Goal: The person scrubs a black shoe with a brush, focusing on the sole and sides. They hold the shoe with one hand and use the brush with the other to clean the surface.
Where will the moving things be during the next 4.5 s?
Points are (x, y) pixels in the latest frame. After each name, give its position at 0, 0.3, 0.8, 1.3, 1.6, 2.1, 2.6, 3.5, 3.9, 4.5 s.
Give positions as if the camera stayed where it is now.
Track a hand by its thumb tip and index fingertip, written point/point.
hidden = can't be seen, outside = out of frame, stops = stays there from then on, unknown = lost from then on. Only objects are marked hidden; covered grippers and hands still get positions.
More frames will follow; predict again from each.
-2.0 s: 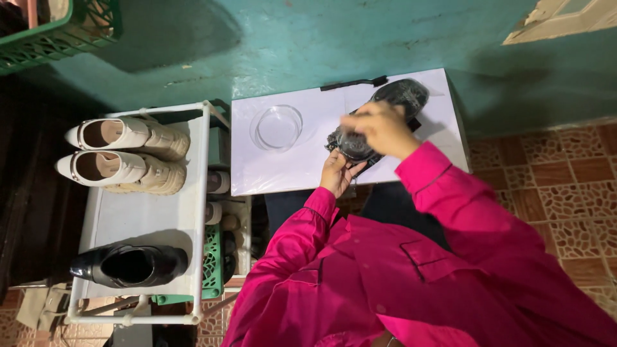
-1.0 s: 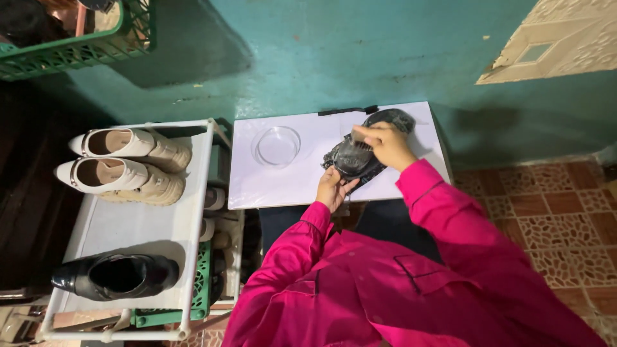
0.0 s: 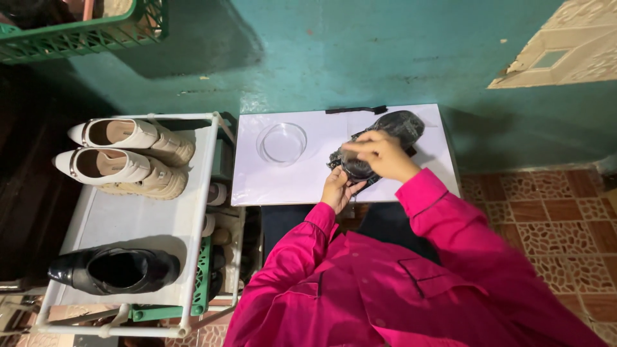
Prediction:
wooden shoe brush: (351, 152) (353, 153) (364, 134) (352, 143) (358, 154) (377, 136) (400, 137) (414, 154) (412, 151) (406, 149)
right hand: (357, 156)/(345, 145) (358, 156)/(347, 146) (375, 136)/(363, 124) (362, 145)/(345, 137) (367, 158)/(354, 148) (384, 141)/(377, 130) (405, 142)/(405, 128) (416, 162)/(426, 146) (411, 160)/(423, 144) (411, 156)/(412, 144)

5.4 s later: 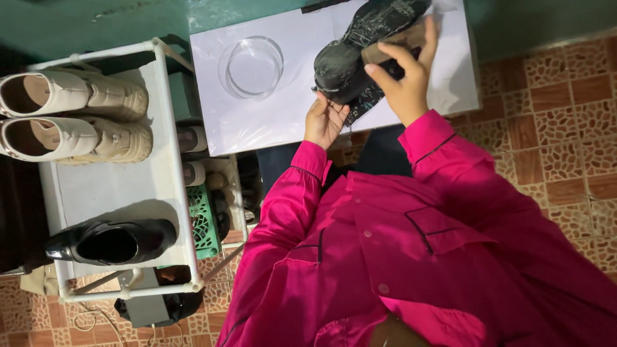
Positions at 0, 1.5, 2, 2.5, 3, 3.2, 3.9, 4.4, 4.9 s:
wooden shoe brush: (395, 44) (365, 77) (380, 64) (397, 53) (408, 36) (440, 9) (421, 24) (403, 64) (397, 51)
right hand: (370, 63)/(378, 47) (352, 97)/(364, 71) (366, 84)/(382, 60) (373, 71)/(393, 49) (393, 54)/(408, 25) (423, 22)/outside (393, 39)/(408, 19) (384, 83)/(398, 56) (376, 73)/(396, 40)

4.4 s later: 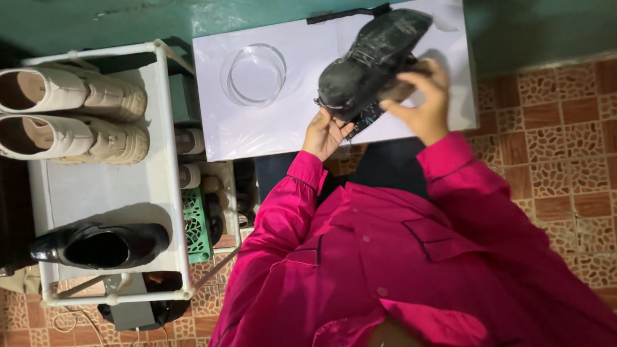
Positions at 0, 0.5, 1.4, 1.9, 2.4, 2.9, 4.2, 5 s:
wooden shoe brush: (404, 85) (399, 72) (393, 71) (365, 90) (365, 84) (379, 66) (380, 61) (377, 79)
right hand: (384, 102)/(399, 77) (376, 91)/(398, 61) (373, 85)/(392, 59) (352, 107)/(365, 76) (346, 103)/(366, 60) (361, 83)/(391, 42) (356, 79)/(393, 26) (366, 103)/(383, 47)

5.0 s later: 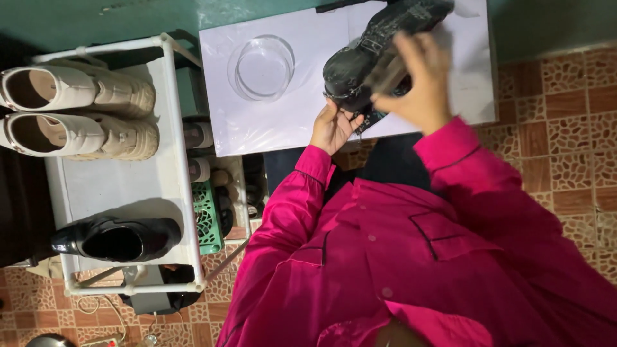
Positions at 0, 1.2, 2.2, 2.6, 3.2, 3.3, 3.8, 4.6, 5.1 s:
black ankle boot: (379, 52) (379, 50) (379, 52) (380, 51) (430, 28) (431, 25) (394, 96) (373, 113) (367, 83)
wooden shoe brush: (389, 71) (381, 97) (380, 103) (458, 61) (480, 59) (482, 63) (483, 68) (477, 68) (478, 64)
left hand: (332, 99)/(347, 92) (328, 94)/(355, 87) (331, 96)/(351, 89) (331, 97)/(345, 93) (383, 55)/(388, 37) (401, 35)/(405, 13) (371, 144)/(361, 147) (348, 147)/(342, 151) (303, 97)/(312, 94)
right hand: (377, 97)/(396, 37) (364, 112)/(386, 71) (361, 126)/(380, 93) (441, 76)/(482, 53) (471, 74)/(501, 56) (478, 78)/(506, 62) (480, 84)/(504, 67) (472, 81)/(500, 65) (472, 78)/(498, 63)

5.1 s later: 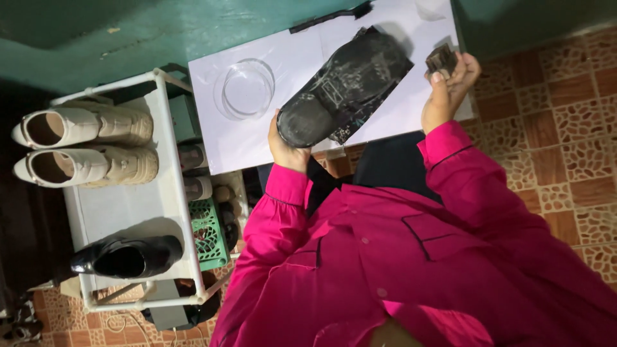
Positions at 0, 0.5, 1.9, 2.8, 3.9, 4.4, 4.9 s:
black ankle boot: (339, 91) (337, 91) (353, 80) (346, 74) (342, 73) (339, 76) (338, 78)
wooden shoe brush: (443, 61) (442, 63) (435, 59) (381, 72) (345, 85) (345, 81) (341, 86)
left hand: (279, 110)/(288, 106) (283, 117)/(290, 107) (308, 130)/(308, 124) (302, 120)/(318, 119) (302, 121)/(314, 109) (298, 125)/(311, 114) (298, 125)/(310, 114)
right hand: (438, 75)/(463, 57) (437, 77)/(464, 57) (424, 73)/(453, 50) (359, 90)/(398, 44) (326, 102)/(343, 75) (330, 104)/(311, 102) (320, 107)/(325, 83)

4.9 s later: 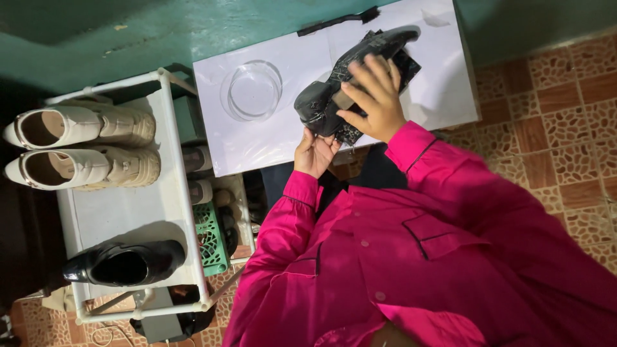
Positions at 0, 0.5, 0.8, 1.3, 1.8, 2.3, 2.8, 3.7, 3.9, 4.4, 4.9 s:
wooden shoe brush: (357, 89) (406, 53) (398, 60) (404, 46) (401, 44) (423, 31) (417, 35) (439, 32) (424, 34) (430, 30) (419, 36)
right hand: (335, 109)/(341, 85) (393, 56)/(406, 41) (388, 70)/(403, 42) (389, 62)/(406, 36) (383, 58)/(401, 25) (405, 36)/(432, 9) (399, 40)/(421, 12) (425, 47)/(455, 20) (407, 48)/(430, 18) (406, 45)/(434, 15) (403, 55)/(438, 20)

